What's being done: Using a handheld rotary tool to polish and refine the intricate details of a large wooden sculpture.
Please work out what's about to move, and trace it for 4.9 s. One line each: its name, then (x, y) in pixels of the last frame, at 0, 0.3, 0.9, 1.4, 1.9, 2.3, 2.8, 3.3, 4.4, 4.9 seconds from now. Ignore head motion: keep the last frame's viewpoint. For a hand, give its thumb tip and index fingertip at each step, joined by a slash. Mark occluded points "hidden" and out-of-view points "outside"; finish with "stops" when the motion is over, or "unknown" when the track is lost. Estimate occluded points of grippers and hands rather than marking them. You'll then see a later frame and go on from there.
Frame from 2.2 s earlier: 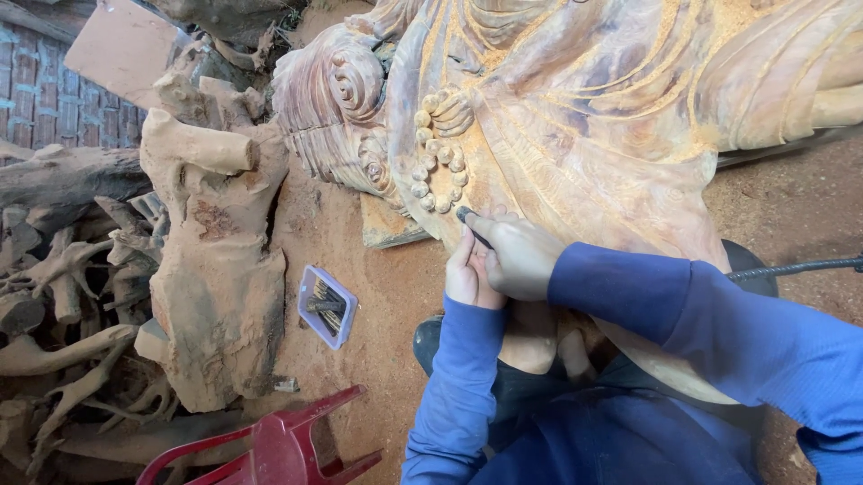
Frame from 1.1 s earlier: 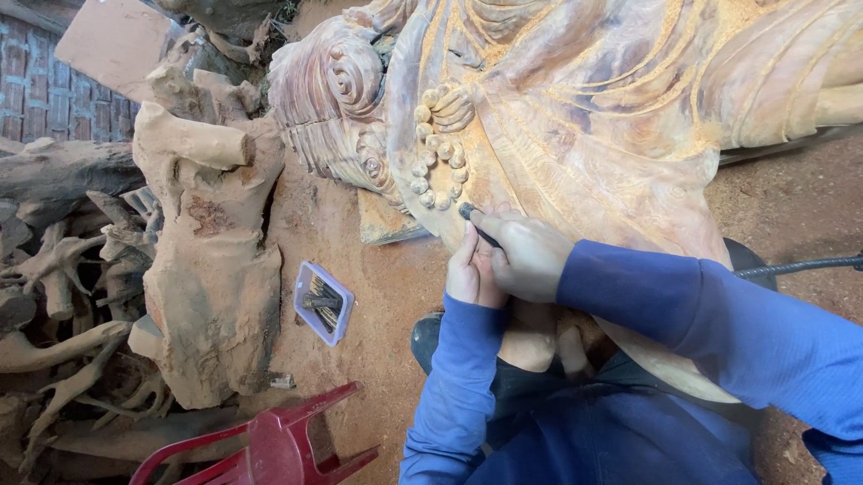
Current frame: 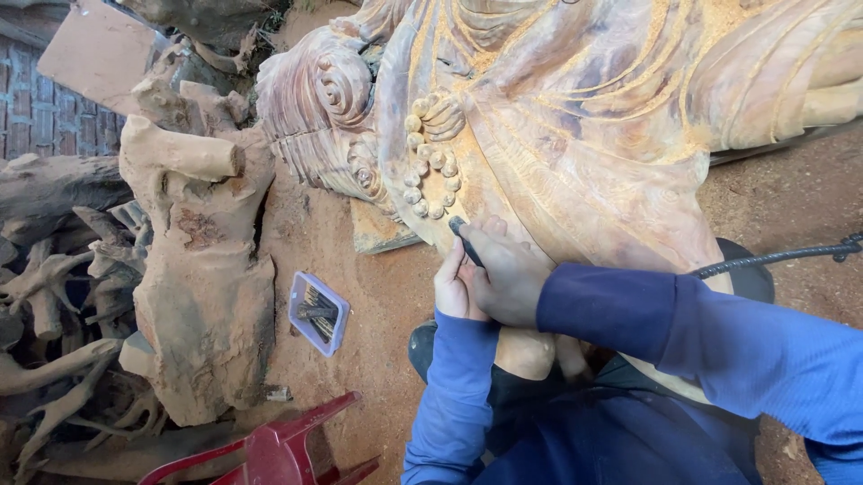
right hand: (465, 271)/(458, 230) (456, 270)/(458, 229) (464, 272)/(462, 229) (469, 272)/(464, 228) (485, 262)/(462, 227) (479, 258)/(461, 234) (477, 261)/(463, 228) (483, 265)/(465, 228) (474, 268)/(460, 231) (470, 267)/(456, 226)

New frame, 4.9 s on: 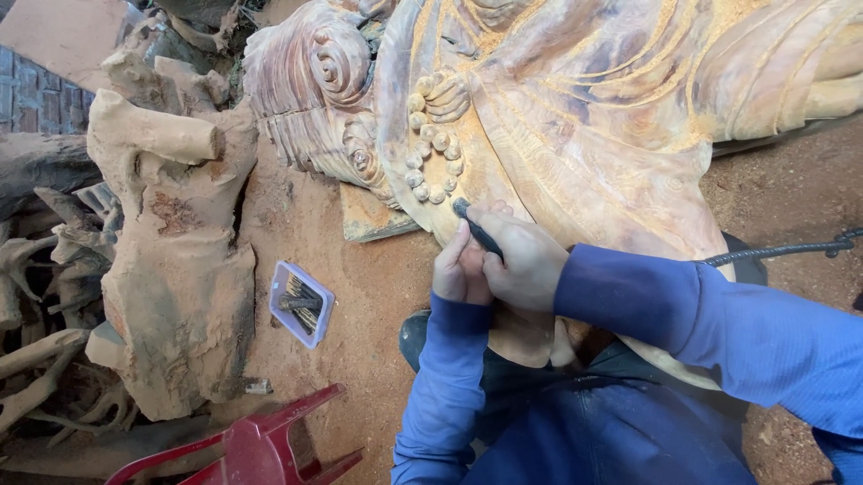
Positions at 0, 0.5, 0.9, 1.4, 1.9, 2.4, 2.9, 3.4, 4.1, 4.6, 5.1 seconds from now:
black handheld rotary tool: (481, 233) (487, 226) (484, 222) (485, 222) (489, 224) (500, 225) (498, 225) (490, 222) (506, 221) stops
left hand: (463, 216)/(495, 206) (470, 205)/(491, 203) (471, 206)/(497, 204) (474, 198)/(504, 195) (475, 203)/(507, 198) (481, 220)/(499, 214) (478, 220)/(488, 241) (471, 216)/(488, 228) (483, 203)/(502, 198) (480, 215)/(499, 212) (471, 215)/(503, 208)
right hand: (476, 252)/(461, 210) (494, 244)/(467, 211) (493, 244)/(466, 207) (493, 244)/(463, 205) (498, 248)/(469, 207) (509, 249)/(472, 204) (510, 248)/(473, 205) (498, 244)/(462, 201) (501, 241)/(462, 210) (515, 236)/(480, 212) (510, 239)/(471, 211)

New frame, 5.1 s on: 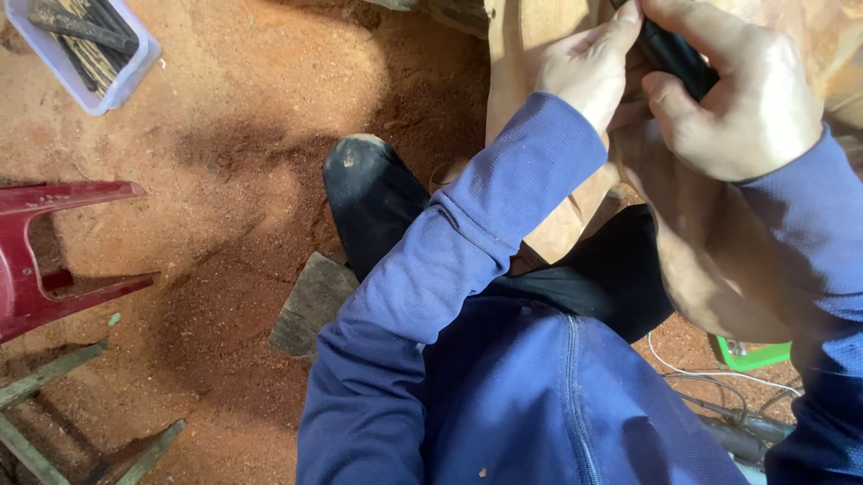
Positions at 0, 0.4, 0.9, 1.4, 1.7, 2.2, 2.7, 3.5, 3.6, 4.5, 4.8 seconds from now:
black handheld rotary tool: (676, 55) (682, 48) (685, 47) (682, 42) (682, 44) (677, 43) (685, 45) stops
left hand: (636, 6)/(652, 31) (651, 5)/(669, 14) (652, 5)/(668, 13) (652, 3)/(667, 12) (648, 3)/(669, 14) (642, 1)/(659, 7) (654, 2)/(669, 12) stops
right hand: (670, 81)/outside (681, 79)/outside (686, 76)/outside (682, 74)/outside (685, 75)/outside (681, 73)/outside (692, 75)/outside stops

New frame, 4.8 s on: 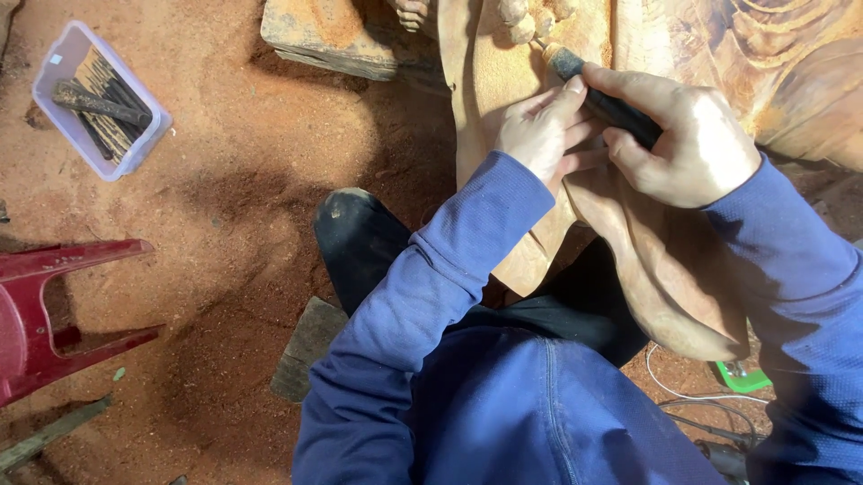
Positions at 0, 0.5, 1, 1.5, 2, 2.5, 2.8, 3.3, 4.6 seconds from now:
black handheld rotary tool: (615, 110) (615, 108) (622, 109) (611, 104) (615, 104) (613, 104) (594, 105) (561, 110) (659, 85)
left hand: (582, 79)/(601, 79) (582, 77)/(600, 75) (590, 80)/(608, 77) (584, 81)/(597, 75) (585, 77)/(602, 75) (594, 80)/(605, 76) (604, 78)/(595, 71) (554, 82)/(559, 79) (615, 50)/(623, 44)
right hand: (621, 136)/(591, 66) (619, 134)/(590, 62) (627, 136)/(599, 67) (618, 130)/(587, 60) (619, 131)/(588, 60) (622, 135)/(604, 57) (601, 141)/(587, 66) (574, 153)/(574, 71) (663, 119)/(628, 48)

